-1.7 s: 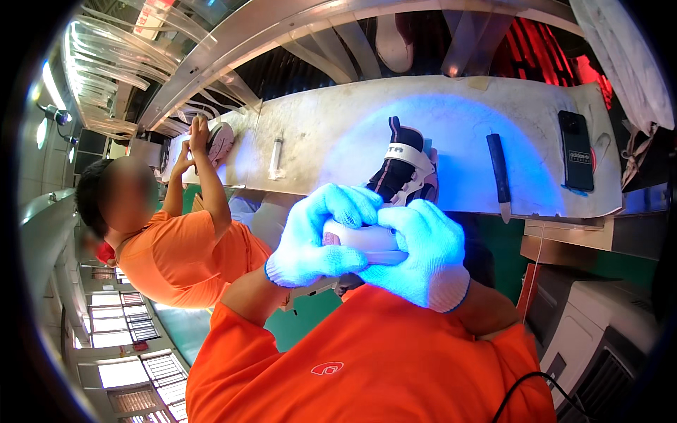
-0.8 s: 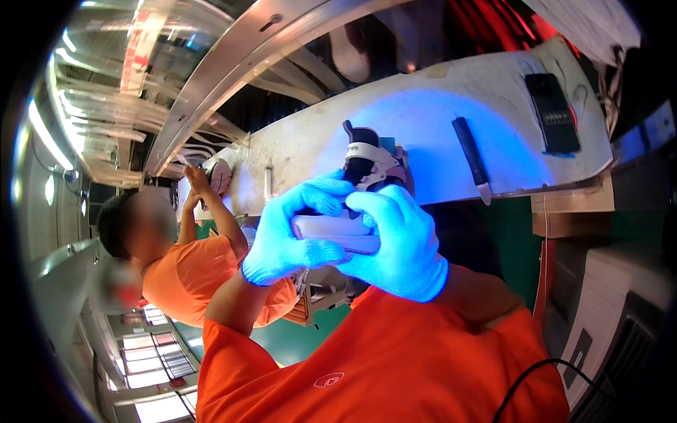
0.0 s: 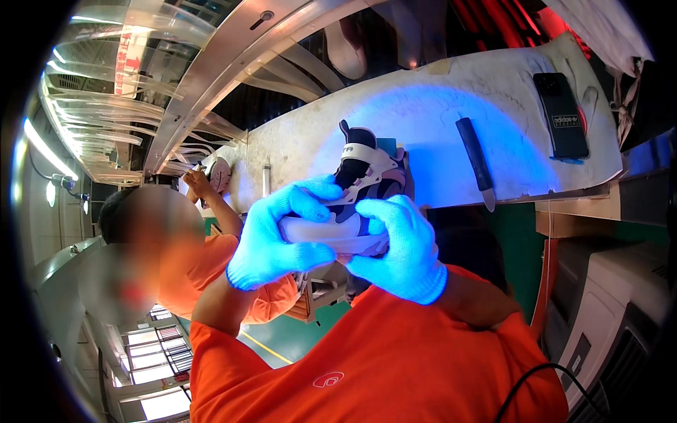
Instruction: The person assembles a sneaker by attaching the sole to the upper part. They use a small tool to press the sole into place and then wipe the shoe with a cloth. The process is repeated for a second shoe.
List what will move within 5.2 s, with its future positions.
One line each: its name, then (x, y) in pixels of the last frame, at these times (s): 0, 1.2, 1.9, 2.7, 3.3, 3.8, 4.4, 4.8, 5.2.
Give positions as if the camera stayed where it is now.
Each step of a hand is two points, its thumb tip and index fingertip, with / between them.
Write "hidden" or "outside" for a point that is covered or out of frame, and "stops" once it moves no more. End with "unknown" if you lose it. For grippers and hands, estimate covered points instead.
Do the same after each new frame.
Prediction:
black, white and pink sneaker: (351, 199) (348, 185) (343, 176) (354, 170) (366, 174) (360, 173) (345, 173) (347, 169) (354, 165)
left hand: (333, 262)/(327, 219) (313, 237)/(307, 198) (297, 211)/(311, 166) (353, 205)/(330, 170) (333, 219)/(354, 162) (319, 215)/(336, 166) (302, 214)/(318, 165) (339, 204)/(332, 158) (363, 197)/(323, 170)
right hand: (348, 254)/(361, 205) (353, 236)/(374, 204) (343, 228)/(364, 183) (340, 221)/(360, 178) (368, 228)/(395, 205) (364, 217)/(389, 190) (353, 215)/(375, 166) (347, 212)/(365, 164) (345, 208)/(363, 166)

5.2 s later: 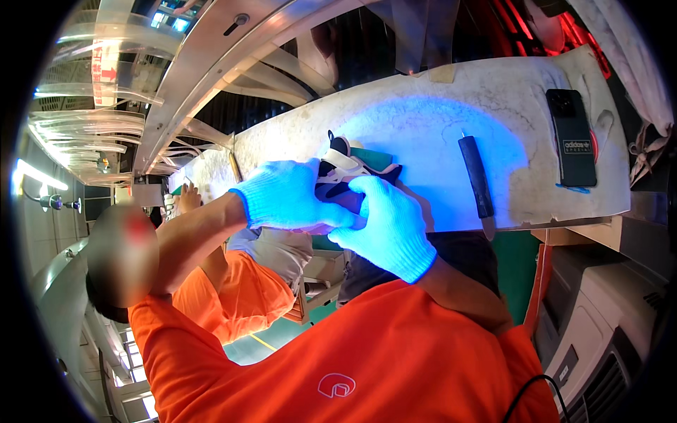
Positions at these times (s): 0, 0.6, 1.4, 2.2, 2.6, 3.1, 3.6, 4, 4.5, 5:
black, white and pink sneaker: (344, 185) (390, 203) (386, 262) (314, 264) (367, 262) (386, 273) (394, 275) (395, 274) (385, 271) (374, 263)
left hand: (353, 224)/(311, 186) (271, 253)/(330, 186) (402, 308)/(391, 266) (327, 336)/(315, 324) (368, 355)/(370, 345) (389, 370)/(390, 339) (401, 372)/(394, 335) (407, 353)/(387, 342) (398, 353)/(382, 331) (387, 361)/(368, 331)
right hand: (334, 231)/(353, 186) (399, 245)/(425, 185) (346, 326)/(361, 257) (273, 335)/(302, 278) (353, 372)/(366, 316) (389, 369)/(389, 324) (394, 344)/(404, 316) (393, 350)/(405, 318) (388, 366)/(391, 324) (384, 346)/(395, 302)

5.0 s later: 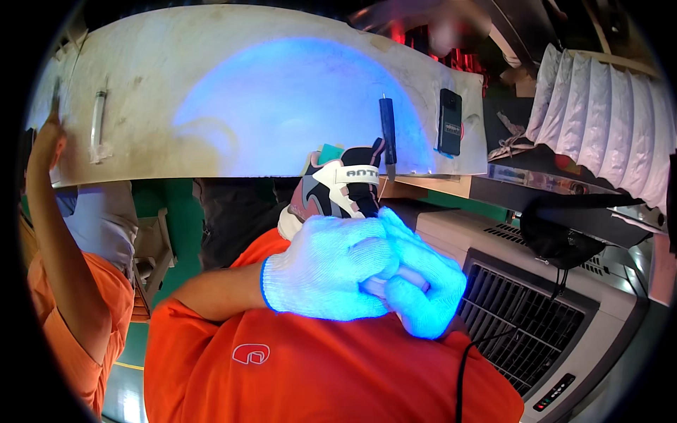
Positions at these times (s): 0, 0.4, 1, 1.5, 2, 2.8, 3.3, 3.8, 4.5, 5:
black, white and pink sneaker: (336, 206) (351, 222) (350, 207) (336, 167) (314, 139) (311, 141) (303, 154) (310, 144) (302, 128) (288, 120)
left hand: (393, 298)/(387, 273) (332, 290)/(324, 199) (356, 282)/(358, 256) (382, 237)/(392, 204) (348, 212)/(360, 173) (317, 200)/(330, 182) (279, 211)/(276, 175) (300, 189)/(303, 170) (312, 181)/(316, 155) (323, 173)/(321, 145)
right hand: (382, 286)/(377, 240) (367, 312)/(392, 229) (370, 304)/(389, 242) (390, 253)/(396, 206) (342, 211)/(347, 165) (345, 205)/(350, 160) (340, 203)/(342, 168) (343, 199)/(345, 146) (337, 202)/(347, 144) (346, 170)/(339, 141)

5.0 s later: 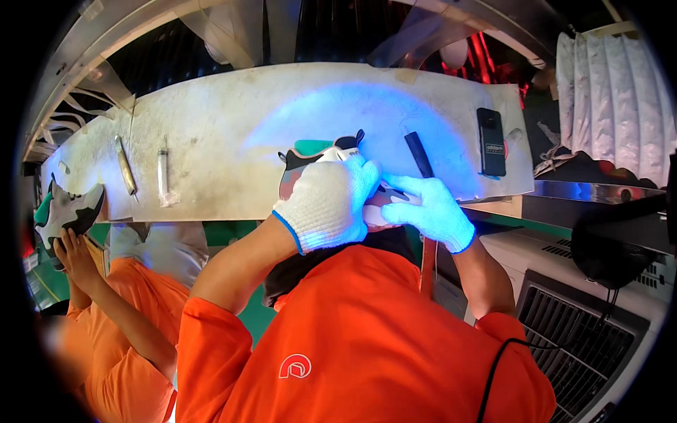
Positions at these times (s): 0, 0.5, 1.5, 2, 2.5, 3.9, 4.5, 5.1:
black, white and pink sneaker: (328, 167) (325, 166) (398, 175) (421, 185) (419, 131) (359, 176) (344, 264) (349, 258)
left hand: (363, 211)/(359, 187) (368, 217)/(369, 185) (344, 196)/(405, 151) (370, 168)/(416, 134) (406, 179)/(362, 124) (325, 154)/(326, 117) (325, 256)/(325, 231) (337, 295)/(343, 280)
right hand: (383, 208)/(379, 179) (374, 192)/(380, 176) (443, 160)/(418, 136) (457, 204)/(471, 161) (452, 195)/(480, 166) (390, 304)/(388, 283) (374, 341)/(363, 322) (374, 311)/(358, 286)

